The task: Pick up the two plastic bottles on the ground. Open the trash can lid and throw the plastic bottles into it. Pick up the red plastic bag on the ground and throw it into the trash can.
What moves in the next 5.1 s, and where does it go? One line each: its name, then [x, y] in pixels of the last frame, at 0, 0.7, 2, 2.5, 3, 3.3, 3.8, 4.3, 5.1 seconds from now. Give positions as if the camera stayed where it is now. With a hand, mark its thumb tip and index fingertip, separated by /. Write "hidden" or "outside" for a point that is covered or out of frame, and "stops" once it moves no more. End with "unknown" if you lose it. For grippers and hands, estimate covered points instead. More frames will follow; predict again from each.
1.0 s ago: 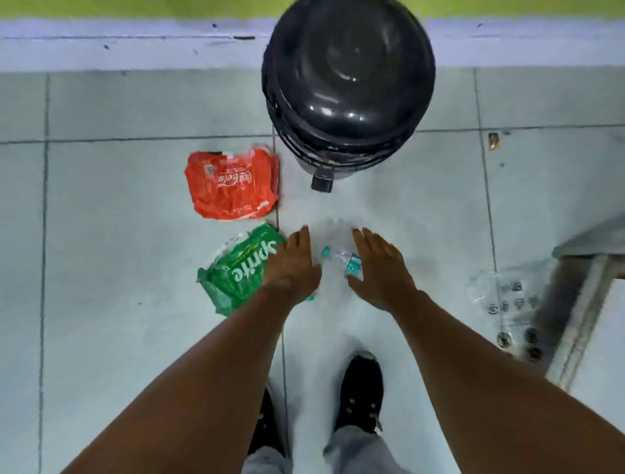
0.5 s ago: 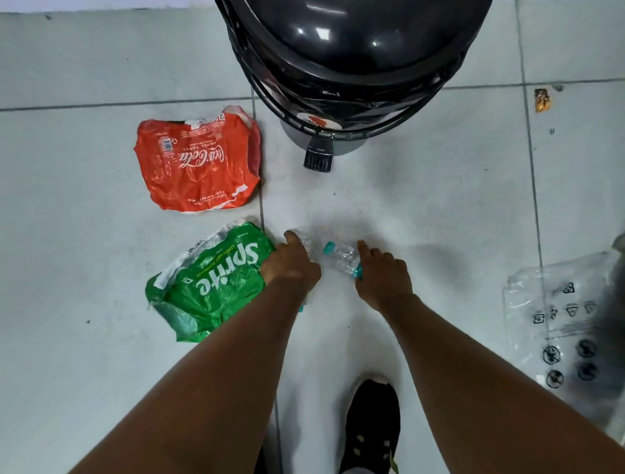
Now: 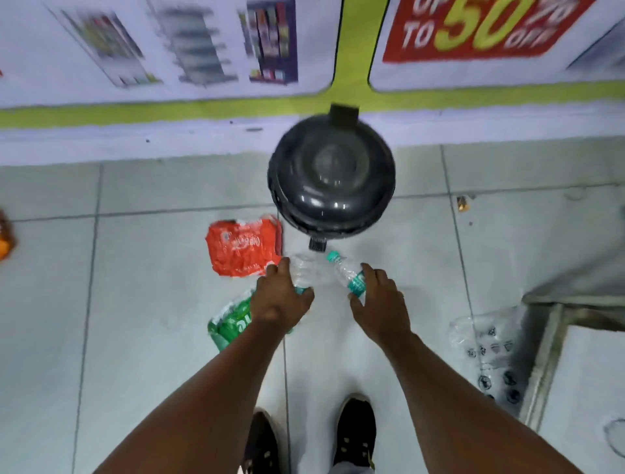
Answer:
clear plastic bottle with teal label: [302, 275] hidden [172, 49] [288, 118] [294, 129] [299, 148] hidden hidden hidden
clear plastic bottle with teal label: [351, 276] outside [326, 84] [357, 130] [328, 150] [328, 150] hidden hidden hidden
red Coca-Cola plastic bag: [244, 245] [244, 245] [244, 245] [244, 245] [244, 245] [244, 245] [244, 245] [244, 245] [218, 216]
left hand: [312, 290]/[288, 263] outside [203, 84]/[163, 30] [304, 133]/[279, 104] [314, 129]/[288, 116] [297, 120]/[264, 94] [198, 160]/[169, 113] [201, 259]/[179, 233] [148, 245]/[123, 209]
right hand: [350, 297]/[364, 268] [281, 110]/outside [319, 137]/[350, 87] [346, 158]/[376, 141] [376, 141]/[410, 113] [375, 133]/[406, 103] [265, 148]/[283, 104] [247, 256]/[256, 236] [213, 215]/[215, 214]

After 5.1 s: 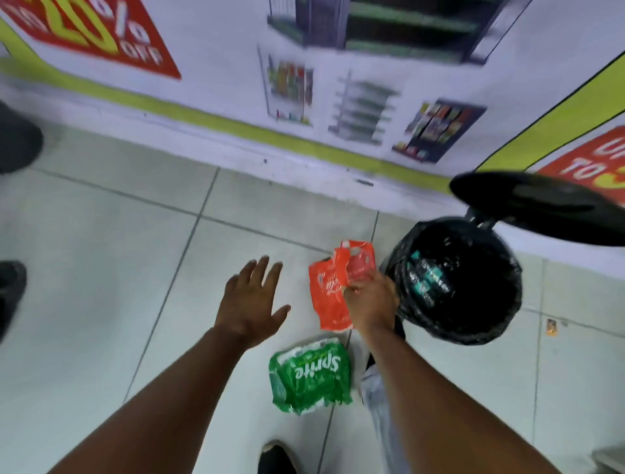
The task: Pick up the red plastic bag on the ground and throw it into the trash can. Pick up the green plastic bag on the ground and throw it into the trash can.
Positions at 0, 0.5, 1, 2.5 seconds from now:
red Coca-Cola plastic bag: [341, 284] [480, 247] [491, 264] [438, 264]
left hand: [288, 307]/[274, 262] [422, 228]/[406, 148] [446, 251]/[438, 180] [300, 342]/[291, 308]
right hand: [346, 290]/[347, 288] [557, 263]/[558, 258] [576, 298]/[592, 272] [344, 353]/[346, 352]

